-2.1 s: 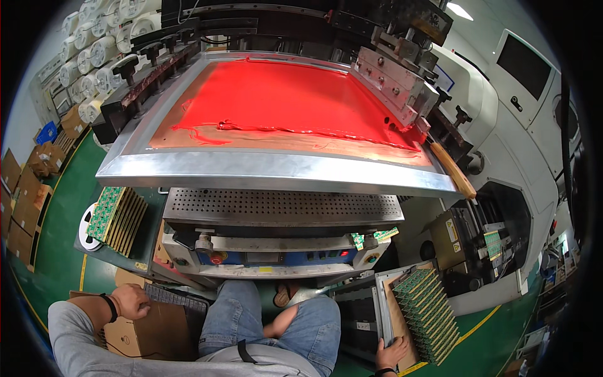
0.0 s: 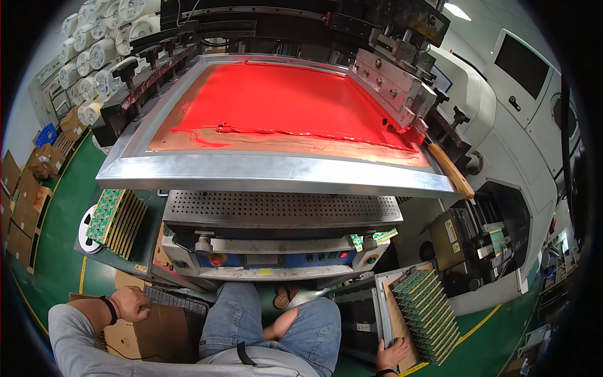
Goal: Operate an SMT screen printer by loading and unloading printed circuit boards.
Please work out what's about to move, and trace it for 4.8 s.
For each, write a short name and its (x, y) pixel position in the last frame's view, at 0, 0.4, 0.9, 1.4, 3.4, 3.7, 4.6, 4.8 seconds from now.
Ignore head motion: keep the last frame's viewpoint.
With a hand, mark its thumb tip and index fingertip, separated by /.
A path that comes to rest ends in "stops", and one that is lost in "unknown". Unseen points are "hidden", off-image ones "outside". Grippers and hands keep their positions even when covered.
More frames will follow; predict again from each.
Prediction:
green circuit board panel: (373, 239) (373, 239) (373, 239) (373, 239) (485, 247) (482, 248) (496, 248) (496, 248)
right hand: (381, 343)/(400, 339) (381, 342)/(400, 338) (382, 343)/(399, 340) (370, 297)/(372, 292) (482, 261)/(478, 258) (480, 262)/(476, 259) (452, 230)/(454, 222) (381, 201)/(383, 191)

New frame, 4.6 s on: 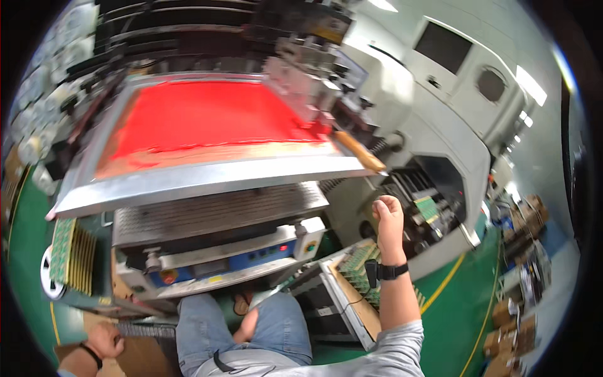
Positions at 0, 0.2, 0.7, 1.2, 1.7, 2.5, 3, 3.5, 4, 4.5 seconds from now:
green circuit board panel: hidden hidden hidden hidden hidden (299, 223) (313, 220) stops
green circuit board panel: (62, 249) (62, 249) (62, 249) (62, 249) (62, 249) (62, 249) (60, 246) (72, 212) hidden hidden
left hand: (122, 343)/(118, 339) (122, 345)/(118, 341) (126, 345)/(122, 339) (126, 343)/(122, 338) (123, 345)/(120, 340) (71, 294)/(64, 283) (73, 274)/(56, 263) (74, 235)/(60, 208) (157, 189)/(156, 166) (164, 165)/(165, 145)
right hand: (376, 201)/(376, 195) (301, 189)/(301, 180) (259, 163)/(258, 152) (267, 154)/(261, 145) (346, 156)/(341, 150) (325, 217)/(322, 218) (337, 196)/(335, 193) (256, 187)/(262, 167) (244, 188)/(259, 165) (242, 189)/(253, 171)

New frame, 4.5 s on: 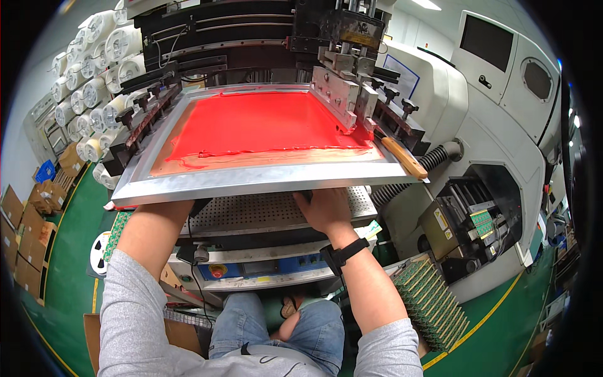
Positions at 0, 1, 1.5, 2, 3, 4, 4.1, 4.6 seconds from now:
left hand: (224, 168)/(226, 150) (208, 180)/(211, 164) (225, 185)/(226, 165) (160, 332)/(158, 318) (129, 316)/(129, 311) (126, 315)/(125, 312) (126, 317)/(126, 313) (132, 317)/(129, 313)
right hand: (298, 195)/(310, 177) (300, 194)/(312, 174) (310, 196)/(317, 178) (362, 271)/(365, 267) (363, 243)/(359, 242) (333, 294)/(329, 294) stops

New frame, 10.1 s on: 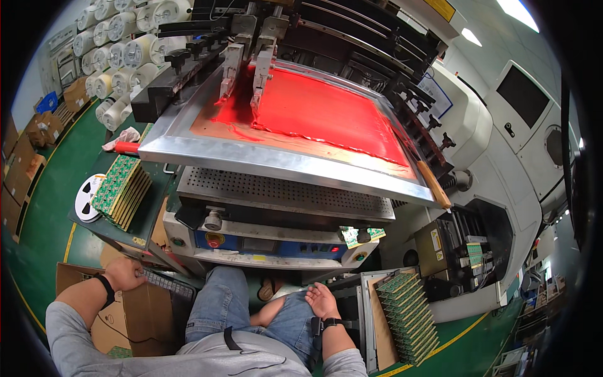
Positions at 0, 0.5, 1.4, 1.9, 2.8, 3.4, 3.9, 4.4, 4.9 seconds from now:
left hand: (145, 281)/(137, 275) (150, 282)/(142, 276) (149, 281)/(142, 276) (149, 281)/(142, 276) (148, 283)/(141, 276) (165, 273)/(163, 263) (108, 329)/(111, 287) (134, 291)/(135, 278) (135, 283)/(133, 277)
right hand: (320, 286)/(316, 283) (319, 286)/(315, 284) (320, 285)/(316, 283) (320, 285)/(316, 284) (319, 285)/(316, 284) (321, 287)/(318, 286) (321, 286)/(317, 284) (322, 280)/(320, 278) (354, 249)/(349, 248)

